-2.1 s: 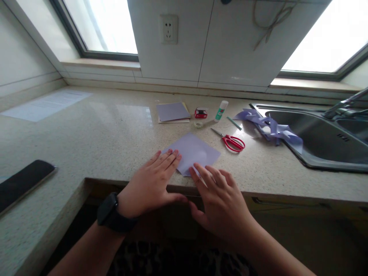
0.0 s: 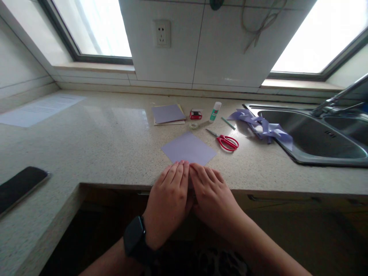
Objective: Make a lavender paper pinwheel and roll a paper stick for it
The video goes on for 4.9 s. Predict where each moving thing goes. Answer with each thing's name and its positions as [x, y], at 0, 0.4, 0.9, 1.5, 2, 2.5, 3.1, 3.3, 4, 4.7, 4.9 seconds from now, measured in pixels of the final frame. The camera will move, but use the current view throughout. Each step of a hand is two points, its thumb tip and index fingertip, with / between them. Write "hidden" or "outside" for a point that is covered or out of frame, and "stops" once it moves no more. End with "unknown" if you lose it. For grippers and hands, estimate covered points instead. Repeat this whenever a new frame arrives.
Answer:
lavender paper sheet: [188, 152] [190, 157] [188, 157] [187, 154] [191, 162] stops
left hand: [189, 189]/[189, 165] [186, 191]/[189, 173] [184, 190]/[188, 174] [188, 188]/[188, 166] [184, 189]/[188, 176] [186, 183]/[187, 182] [184, 188]/[185, 188] [184, 187]/[185, 188] [185, 189]/[190, 181] [185, 189]/[189, 172] [188, 190]/[190, 171]
right hand: [191, 192]/[188, 168] [195, 192]/[188, 176] [195, 190]/[189, 175] [192, 190]/[189, 166] [196, 190]/[190, 175] [195, 186]/[190, 179] [199, 191]/[192, 189] [199, 191]/[194, 190] [199, 191]/[193, 183] [198, 190]/[194, 173] [196, 192]/[194, 171]

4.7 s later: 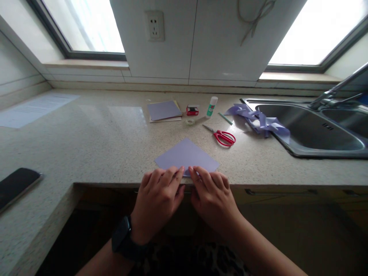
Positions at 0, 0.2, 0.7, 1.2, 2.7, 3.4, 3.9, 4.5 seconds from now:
lavender paper sheet: [187, 160] [186, 160] [185, 155] [186, 154] [189, 146] [189, 159] [189, 162] [190, 159]
left hand: [181, 186]/[185, 168] [183, 186]/[186, 168] [189, 186]/[186, 158] [192, 193]/[193, 171] [194, 188]/[195, 157] [178, 189]/[187, 170] [182, 186]/[188, 174] [188, 189]/[189, 166]
right hand: [194, 186]/[190, 169] [193, 188]/[190, 167] [192, 186]/[191, 158] [196, 180]/[191, 158] [201, 186]/[193, 155] [199, 187]/[191, 169] [197, 187]/[191, 175] [193, 190]/[191, 166]

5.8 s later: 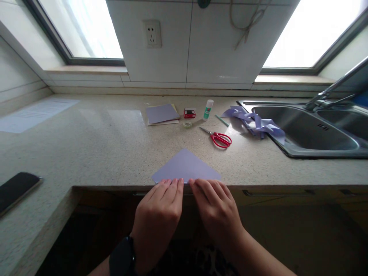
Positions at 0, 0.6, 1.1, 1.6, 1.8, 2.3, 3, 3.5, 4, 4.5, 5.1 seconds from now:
left hand: [172, 193]/[181, 181] [171, 191]/[178, 189] [172, 188]/[179, 184] [172, 190]/[179, 183] [171, 189]/[178, 185] [170, 190]/[179, 186] [169, 186]/[179, 181] [170, 189]/[178, 184] [169, 186]/[175, 185] [171, 181]/[175, 183] [172, 178]/[176, 183]
right hand: [197, 191]/[191, 181] [200, 191]/[193, 186] [200, 189]/[193, 184] [200, 190]/[194, 184] [200, 191]/[194, 185] [203, 191]/[195, 186] [202, 182]/[193, 182] [199, 189]/[196, 188] [201, 183]/[196, 185] [198, 178]/[197, 182] [197, 181]/[194, 180]

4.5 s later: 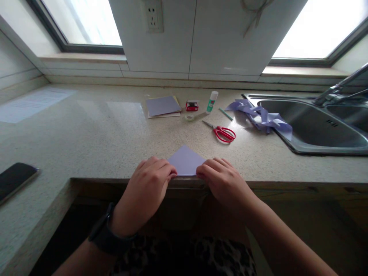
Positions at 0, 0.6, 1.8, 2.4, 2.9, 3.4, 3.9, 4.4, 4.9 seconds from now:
left hand: [172, 175]/[176, 177] [173, 172]/[177, 177] [175, 182]/[180, 176] [174, 183]/[180, 179] [174, 189]/[180, 174] [172, 185]/[180, 175] [167, 179]/[177, 180] [173, 183]/[177, 181] [169, 186]/[178, 171]
right hand: [200, 173]/[199, 177] [199, 175]/[196, 174] [198, 180]/[198, 181] [203, 184]/[197, 179] [202, 186]/[197, 171] [203, 184]/[197, 173] [205, 176]/[198, 178] [204, 184]/[199, 182] [204, 183]/[197, 173]

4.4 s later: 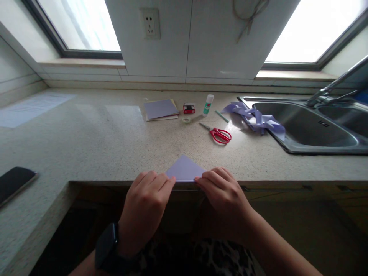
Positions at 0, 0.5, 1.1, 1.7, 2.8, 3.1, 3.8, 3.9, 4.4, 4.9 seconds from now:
left hand: [170, 185]/[175, 183] [166, 187]/[176, 173] [181, 196]/[188, 175] [176, 190]/[186, 171] [177, 188]/[185, 178] [178, 188]/[185, 174] [178, 185]/[185, 179] [177, 186]/[184, 178] [176, 184]/[180, 183] [176, 184]/[182, 179]
right hand: [200, 185]/[196, 183] [201, 184]/[194, 174] [201, 188]/[195, 171] [200, 185]/[194, 171] [201, 186]/[194, 181] [197, 182]/[194, 173] [199, 184]/[196, 180] stops

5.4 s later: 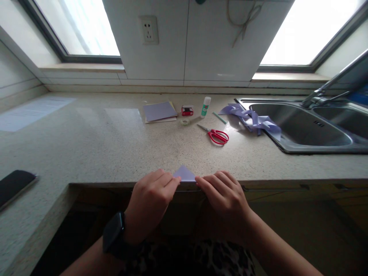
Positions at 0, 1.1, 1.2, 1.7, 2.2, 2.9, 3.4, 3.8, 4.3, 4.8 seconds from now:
lavender paper sheet: [185, 176] [185, 176] [185, 177] [186, 177] [185, 179] [185, 181] [185, 181] [185, 179] [186, 175] [187, 168]
left hand: [174, 183]/[178, 182] [174, 184]/[179, 181] [174, 184]/[178, 183] [175, 185]/[179, 180] [174, 186]/[180, 178] [176, 187]/[182, 180] [178, 187]/[183, 179] [179, 183]/[182, 182] [180, 179]/[178, 185] [184, 173]/[183, 175]
right hand: [202, 185]/[196, 181] [202, 183]/[197, 179] [202, 183]/[198, 181] [198, 183]/[198, 181] [197, 183]/[195, 181] [195, 183]/[191, 179] [194, 183]/[190, 181] [192, 179]/[190, 179] [195, 171]/[191, 174] [196, 164]/[191, 168]

